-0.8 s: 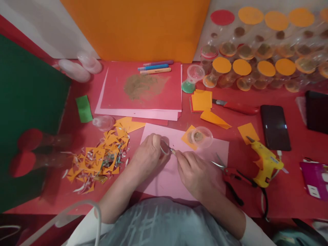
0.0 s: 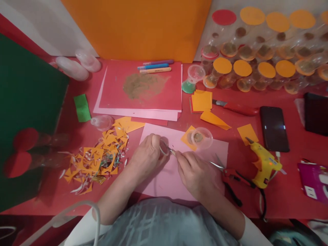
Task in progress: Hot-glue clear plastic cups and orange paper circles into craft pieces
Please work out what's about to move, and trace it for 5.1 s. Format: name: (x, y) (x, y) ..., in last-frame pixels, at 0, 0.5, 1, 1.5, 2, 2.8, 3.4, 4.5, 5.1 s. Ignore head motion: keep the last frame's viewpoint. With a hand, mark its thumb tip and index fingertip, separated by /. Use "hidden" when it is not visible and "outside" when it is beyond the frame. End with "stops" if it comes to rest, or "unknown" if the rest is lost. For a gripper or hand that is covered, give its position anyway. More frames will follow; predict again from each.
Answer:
empty clear plastic cup: (163, 147) (163, 146) (107, 130) (92, 132) (91, 139) stops
wooden-handled craft knife: (173, 152) (173, 150) (166, 153) (165, 157) (174, 162) (179, 166) stops
clear cup with sand and orange paper base: (199, 138) (199, 138) (199, 138) (199, 138) (199, 138) (197, 136) (180, 137) (173, 137) (173, 138)
yellow hot glue gun: (265, 161) (265, 161) (265, 161) (265, 161) (265, 161) (263, 159) (271, 182) (222, 169) (220, 167)
left hand: (164, 149)/(164, 146) (164, 149)/(163, 145) (118, 138)/(115, 127) (94, 138)/(97, 138) (138, 132)/(130, 114) (199, 139)/(196, 131) (181, 142)/(183, 133) (177, 141)/(181, 135) (178, 139)/(182, 137)
right hand: (181, 158)/(176, 154) (182, 159)/(175, 154) (176, 164)/(167, 159) (165, 169)/(164, 162) (188, 176)/(175, 168) (257, 164)/(258, 165) (259, 200)/(248, 184) (206, 182)/(207, 174) (208, 184)/(207, 174)

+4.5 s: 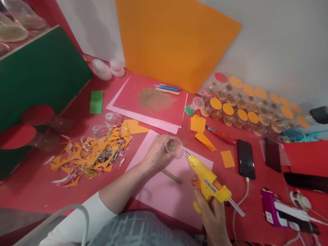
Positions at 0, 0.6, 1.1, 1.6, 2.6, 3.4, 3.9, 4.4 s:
yellow hot glue gun: (208, 182) (208, 179) (209, 179) (209, 179) (208, 177) (207, 174) (207, 177) (214, 168)
left hand: (176, 150)/(179, 146) (176, 149)/(180, 148) (174, 149)/(180, 147) (173, 148)/(181, 147) (173, 148)/(180, 146) (172, 149)/(179, 147) (173, 149)/(178, 146) (164, 154)/(174, 142)
right hand: (194, 192)/(195, 187) (195, 194)/(195, 186) (200, 195)/(201, 191) (200, 195)/(197, 189) (194, 190)/(194, 183) (194, 182)/(194, 179) (194, 186)/(194, 182) (199, 174)/(196, 175)

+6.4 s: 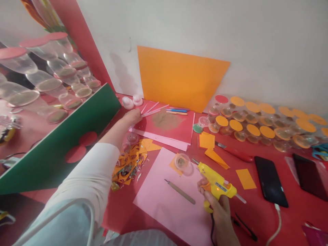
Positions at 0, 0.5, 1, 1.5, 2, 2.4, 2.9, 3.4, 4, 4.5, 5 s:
yellow hot glue gun: (216, 183) (216, 183) (216, 183) (216, 183) (216, 183) (214, 183) (212, 184) (211, 184) (212, 184) (220, 186) (221, 201)
bunch of long translucent glue sticks: (149, 111) (132, 100) (103, 82) (107, 73) (135, 92) (145, 101) (168, 102) (169, 105) stops

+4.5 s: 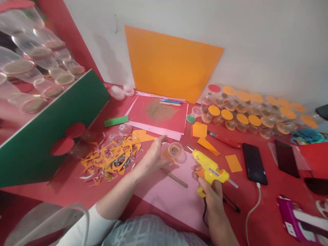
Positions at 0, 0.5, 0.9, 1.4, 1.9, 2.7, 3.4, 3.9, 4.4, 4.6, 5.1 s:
clear cup with sand and orange paper base: (175, 151) (177, 152) (177, 153) (178, 154) (178, 154) (179, 156) stops
yellow hot glue gun: (210, 170) (210, 184) (209, 183) (212, 183) (212, 182) (213, 181) (215, 185) (217, 185) (213, 179) (213, 178) (214, 183)
left hand: (170, 160)/(166, 136) (182, 155)/(174, 147) (180, 156)/(175, 150) (180, 157)/(176, 151) (181, 158)/(178, 152) (182, 161)/(179, 153) (182, 161)/(181, 155) (181, 160)/(180, 152) stops
right hand: (198, 173)/(198, 173) (198, 191)/(199, 184) (198, 190)/(200, 188) (200, 192)/(203, 189) unknown

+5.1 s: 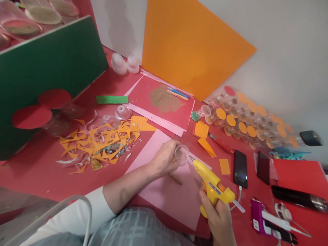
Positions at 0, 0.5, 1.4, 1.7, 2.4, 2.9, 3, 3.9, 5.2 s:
left hand: (179, 159)/(181, 150) (176, 161)/(182, 152) (181, 159)/(179, 152) (179, 158)/(180, 153) (179, 162)/(181, 153) (179, 162)/(181, 155) (179, 162)/(181, 155) (179, 162)/(181, 155) (183, 165)/(182, 153)
right hand: (200, 191)/(199, 192) (200, 185)/(199, 183) (200, 192)/(199, 192) (199, 189)/(200, 186) (200, 191)/(199, 188) (201, 192)/(199, 187) (201, 192)/(199, 188) (200, 189)/(198, 186) (203, 193)/(204, 191)

